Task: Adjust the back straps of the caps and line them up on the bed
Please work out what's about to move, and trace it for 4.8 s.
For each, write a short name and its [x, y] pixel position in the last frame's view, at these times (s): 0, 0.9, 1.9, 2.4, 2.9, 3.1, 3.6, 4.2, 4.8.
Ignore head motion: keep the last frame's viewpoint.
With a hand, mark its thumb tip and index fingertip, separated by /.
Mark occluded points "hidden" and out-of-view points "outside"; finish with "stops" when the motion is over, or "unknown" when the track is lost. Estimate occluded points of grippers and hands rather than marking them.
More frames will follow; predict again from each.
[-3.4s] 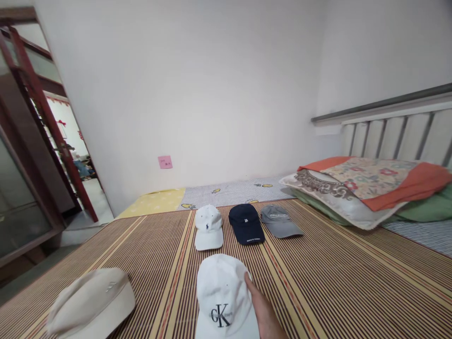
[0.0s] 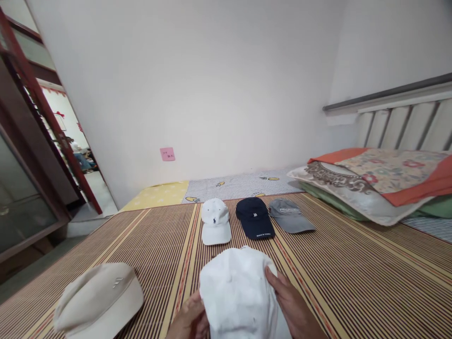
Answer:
white cK cap: [239, 295] [227, 293] [235, 293] [233, 287] [228, 286] [224, 285] [233, 288] [233, 291] [232, 292]
left hand: [206, 294]/[209, 304] [191, 290]/[195, 279] [217, 299]/[213, 314] [215, 279]/[211, 290] [205, 274]/[206, 284] [202, 271]/[203, 282] [207, 274]/[206, 287] [215, 284]/[214, 292] [214, 286]/[215, 294]
right hand: [264, 264]/[254, 261] [270, 264]/[264, 264] [264, 272]/[257, 279] [265, 272]/[255, 282] [249, 305]/[238, 279] [249, 308]/[242, 306] [257, 251]/[255, 260] [233, 278]/[236, 293] [230, 285]/[232, 297]

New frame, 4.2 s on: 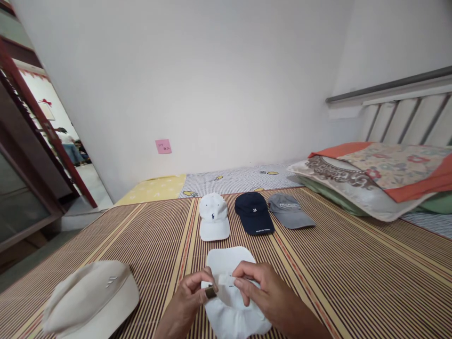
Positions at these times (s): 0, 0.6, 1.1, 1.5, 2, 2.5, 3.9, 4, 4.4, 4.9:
left hand: [214, 288]/[214, 294] [214, 289]/[214, 296] [214, 287]/[214, 295] [217, 288]/[217, 302] [217, 287]/[216, 299] [221, 289]/[217, 302] [226, 291]/[217, 303] [225, 292]/[217, 302] [220, 287]/[216, 300] [222, 292]/[221, 302]
right hand: [233, 282]/[237, 297] [230, 288]/[232, 301] [232, 290]/[235, 304] [232, 290]/[231, 302] [231, 293]/[231, 305] [234, 296]/[235, 308] [256, 285]/[253, 286] [260, 293]/[257, 292] [266, 265]/[264, 273] [252, 299]/[245, 297]

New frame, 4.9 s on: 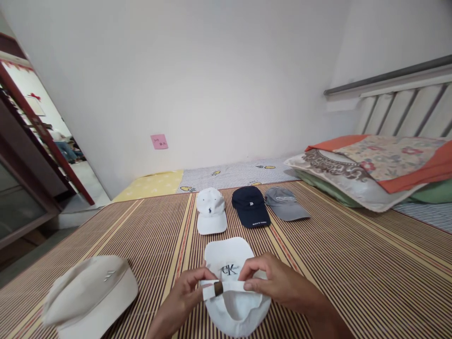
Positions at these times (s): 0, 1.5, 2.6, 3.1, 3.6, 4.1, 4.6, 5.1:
left hand: [217, 283]/[216, 292] [206, 266]/[219, 291] [220, 303]/[220, 286] [222, 300]/[228, 291] [221, 300]/[227, 290] [223, 301]/[227, 293] [222, 297]/[229, 286] [223, 295]/[219, 297]
right hand: [246, 288]/[239, 287] [232, 293]/[233, 296] [232, 286]/[232, 295] [231, 287]/[232, 296] [233, 288]/[235, 298] [233, 288]/[234, 297] [234, 285]/[237, 296] [247, 302]/[245, 293]

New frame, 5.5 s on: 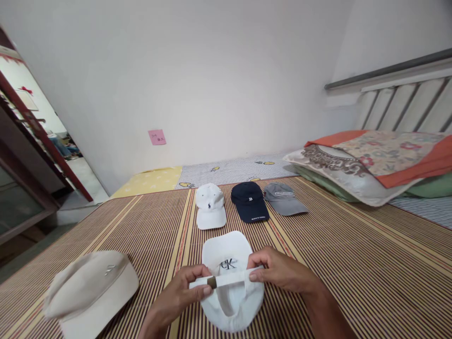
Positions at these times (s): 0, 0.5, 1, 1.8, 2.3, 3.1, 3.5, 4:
left hand: [214, 288]/[209, 291] [222, 292]/[222, 278] [225, 296]/[221, 284] [226, 295]/[220, 283] [223, 292]/[220, 283] [214, 274]/[210, 287] [208, 275]/[202, 287] [207, 283]/[203, 293]
right hand: [251, 280]/[253, 283] [236, 283]/[239, 291] [237, 285]/[242, 293] [240, 285]/[244, 292] [241, 284]/[243, 291] [252, 275]/[250, 277] [249, 284]/[249, 283] [241, 316]/[237, 300]

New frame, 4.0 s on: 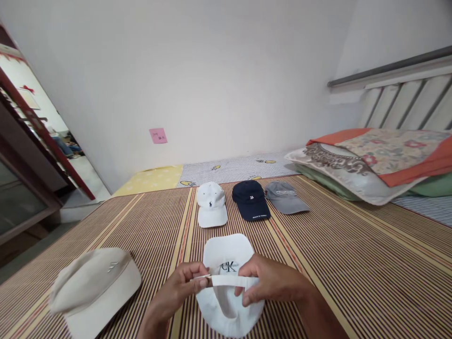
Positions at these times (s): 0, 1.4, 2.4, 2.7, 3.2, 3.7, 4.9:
white cK cap: [230, 286] [226, 279] [232, 269] [230, 269] [235, 270] [234, 269] [231, 273]
right hand: [243, 312]/[239, 297] [258, 236]/[225, 250] [263, 223]/[233, 227] [265, 233]/[229, 238] [261, 224]/[234, 228] [258, 222]/[230, 229] [266, 224]/[231, 238]

